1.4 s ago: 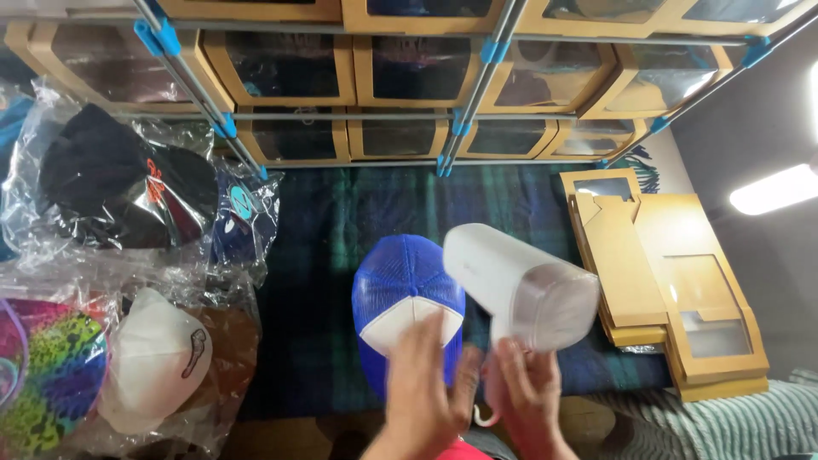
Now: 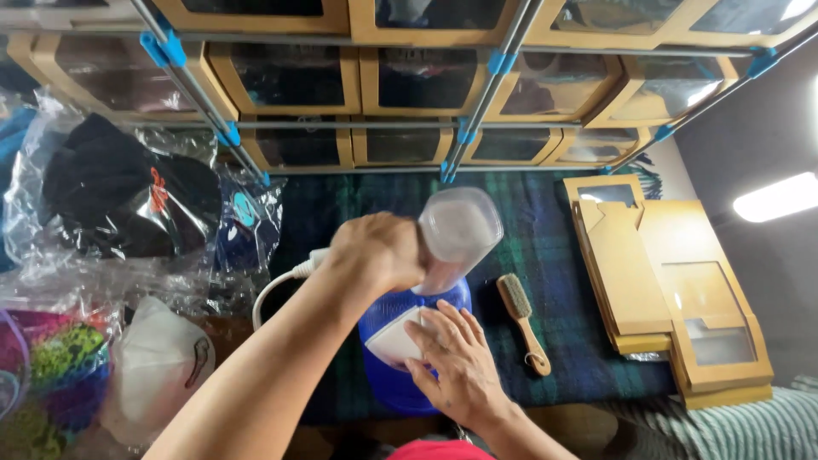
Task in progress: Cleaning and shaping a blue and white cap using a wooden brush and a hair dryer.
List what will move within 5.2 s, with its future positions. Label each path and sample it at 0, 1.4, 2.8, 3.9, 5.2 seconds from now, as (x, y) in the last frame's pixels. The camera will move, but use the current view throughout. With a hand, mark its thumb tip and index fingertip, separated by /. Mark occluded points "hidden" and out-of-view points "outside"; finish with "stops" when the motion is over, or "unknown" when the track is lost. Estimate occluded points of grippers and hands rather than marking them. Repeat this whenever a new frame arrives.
white handheld hair dryer: (447, 245) (321, 237) (312, 333) (386, 247) (306, 292)
left hand: (428, 267)/(409, 265) (312, 268)/(302, 270) (323, 362)/(315, 363) (366, 285)/(359, 276) (304, 326)/(299, 325)
right hand: (410, 361)/(408, 325) (423, 329)/(417, 309) (428, 307)/(418, 277) (431, 315)/(435, 286) (424, 304)/(428, 265)

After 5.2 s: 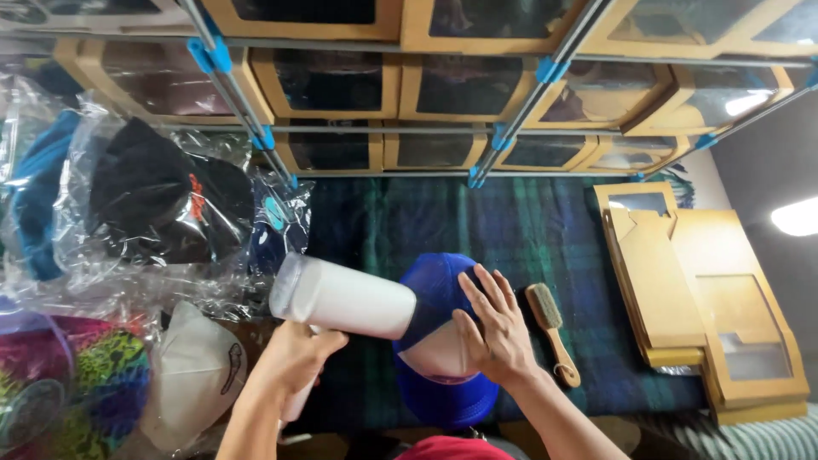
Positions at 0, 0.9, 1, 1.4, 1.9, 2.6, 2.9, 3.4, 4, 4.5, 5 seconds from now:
white handheld hair dryer: (340, 302) (381, 220) (358, 240) (337, 323) (330, 370) (547, 293) (511, 258) (480, 253) (451, 213) (512, 228) (560, 312)
left hand: (339, 337)/(332, 335) (373, 239)/(352, 248) (354, 264)/(341, 277) (345, 350)/(339, 364) (346, 403)/(345, 414) (463, 345)/(431, 305) (464, 348)/(428, 307) (467, 346)/(430, 303) (477, 335)/(451, 307) (475, 334)/(449, 307) (460, 316)/(437, 302)
right hand: (458, 315)/(461, 275) (462, 297)/(465, 257) (461, 294)/(465, 256) (462, 295)/(465, 257) (470, 310)/(477, 277) (571, 351)/(556, 318) (529, 302)/(516, 290) (504, 296)/(499, 270) (470, 221)/(479, 215) (529, 220)/(559, 255) (576, 330)/(566, 353)

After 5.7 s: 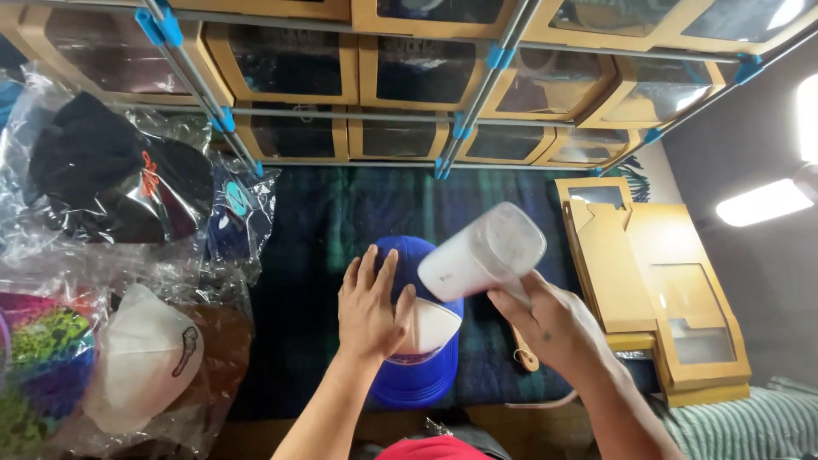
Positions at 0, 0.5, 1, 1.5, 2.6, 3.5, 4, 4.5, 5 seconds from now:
white handheld hair dryer: (483, 256) (469, 235) (509, 300) (482, 344) (492, 388) (534, 373) (484, 380) (422, 387) (345, 396)
left hand: (411, 289)/(392, 253) (410, 290)/(393, 253) (410, 285)/(392, 249) (407, 277)/(387, 245) (413, 268)/(388, 244) (372, 276)/(361, 258) unknown
right hand: (493, 293)/(507, 278) (473, 281)/(489, 271) (524, 316)/(512, 343) (486, 396)/(497, 377) (463, 395)/(490, 368) (499, 420)/(528, 396) (412, 366)/(394, 357) (393, 264)/(384, 244) (398, 263)/(389, 243)

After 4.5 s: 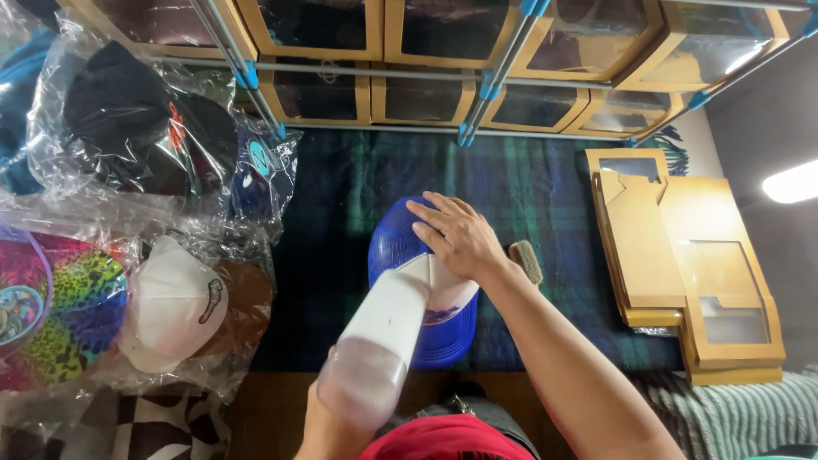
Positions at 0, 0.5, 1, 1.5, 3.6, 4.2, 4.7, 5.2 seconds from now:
white handheld hair dryer: (441, 347) (365, 349) (377, 356) (394, 347) (430, 342) (523, 353) (394, 363) (443, 368)
right hand: (416, 224)/(407, 205) (421, 224)/(413, 204) (420, 222)/(411, 203) (424, 224)/(413, 204) outside/(441, 368) (532, 390)/(540, 371) (416, 394)/(440, 374) (476, 394)/(481, 373)

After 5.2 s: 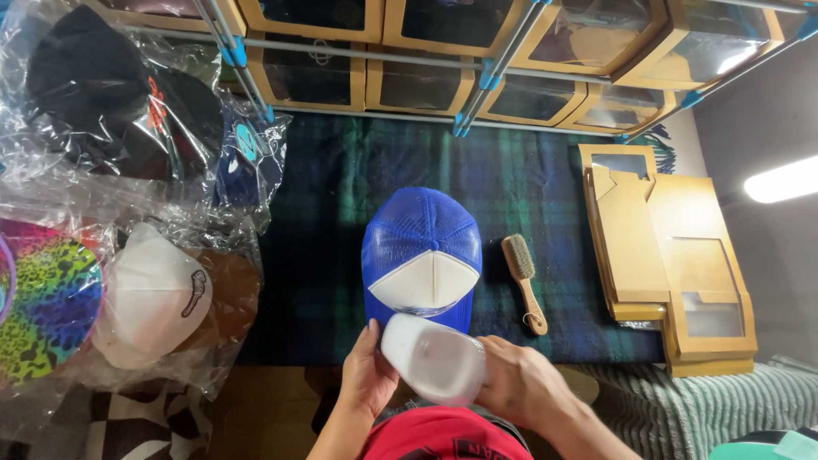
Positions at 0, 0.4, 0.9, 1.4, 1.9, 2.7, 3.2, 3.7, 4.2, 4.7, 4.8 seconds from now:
white handheld hair dryer: (435, 360) (526, 321) (411, 355) (435, 362) (530, 284) (537, 223) (279, 232) (287, 239) (287, 223) stops
wooden brush: (524, 282) (524, 282) (524, 282) (524, 282) (524, 282) (524, 282) (524, 282) (545, 260) (518, 158) (556, 183) (533, 194)
left hand: (368, 319)/(388, 315) (372, 318)/(388, 312) (355, 322)/(388, 325) (370, 321)/(384, 320) (404, 283)/(373, 248) (511, 311)/(477, 264) (300, 258)/(295, 263) (303, 249)/(297, 268) (408, 303)/(368, 267) (421, 316)/(381, 272) (441, 321)/(408, 274)
right hand: (468, 386)/(472, 365) (531, 356)/(548, 328) (433, 385)/(455, 366) (460, 392)/(468, 361) (525, 336)/(533, 337) (508, 273)/(509, 262) (524, 292)/(544, 277) (531, 289)/(534, 281) (481, 259)/(484, 246) (508, 287)/(496, 281) (500, 292)/(486, 289)

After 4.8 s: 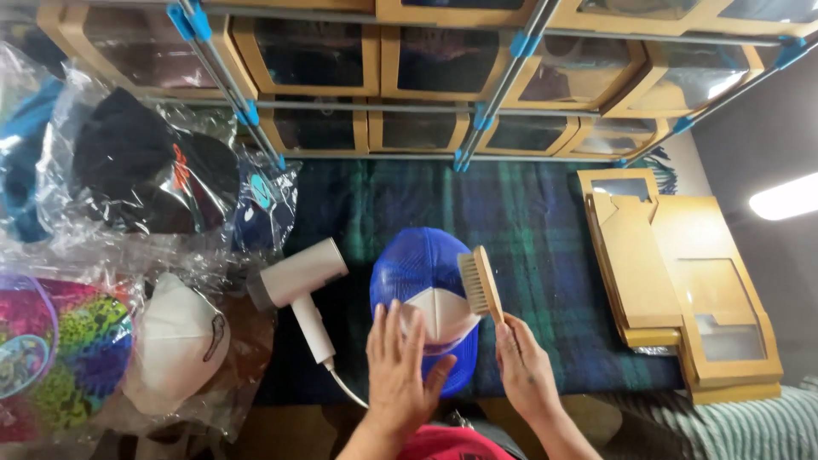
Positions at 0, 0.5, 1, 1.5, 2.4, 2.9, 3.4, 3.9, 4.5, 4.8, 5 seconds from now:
wooden brush: (486, 294) (462, 287) (480, 294) (518, 297) (429, 257) (459, 236) (370, 235) (393, 213) (394, 217) (376, 242) (349, 303)
left hand: (449, 357)/(415, 312) (435, 345)/(425, 316) (437, 342)/(424, 313) (438, 345)/(426, 315) (433, 296)/(425, 272) (435, 287)/(441, 255) (358, 246)/(357, 250) (386, 237)/(385, 225) (380, 253)/(381, 236) (372, 270)/(370, 258) (343, 316)/(339, 304)
right hand: (506, 325)/(493, 322) (485, 316)/(484, 311) (501, 330)/(497, 324) (521, 337)/(516, 339) (439, 348)/(437, 317) (435, 337)/(434, 331) (436, 333)/(427, 317) (437, 338)/(428, 319) (438, 335)/(431, 324) stops

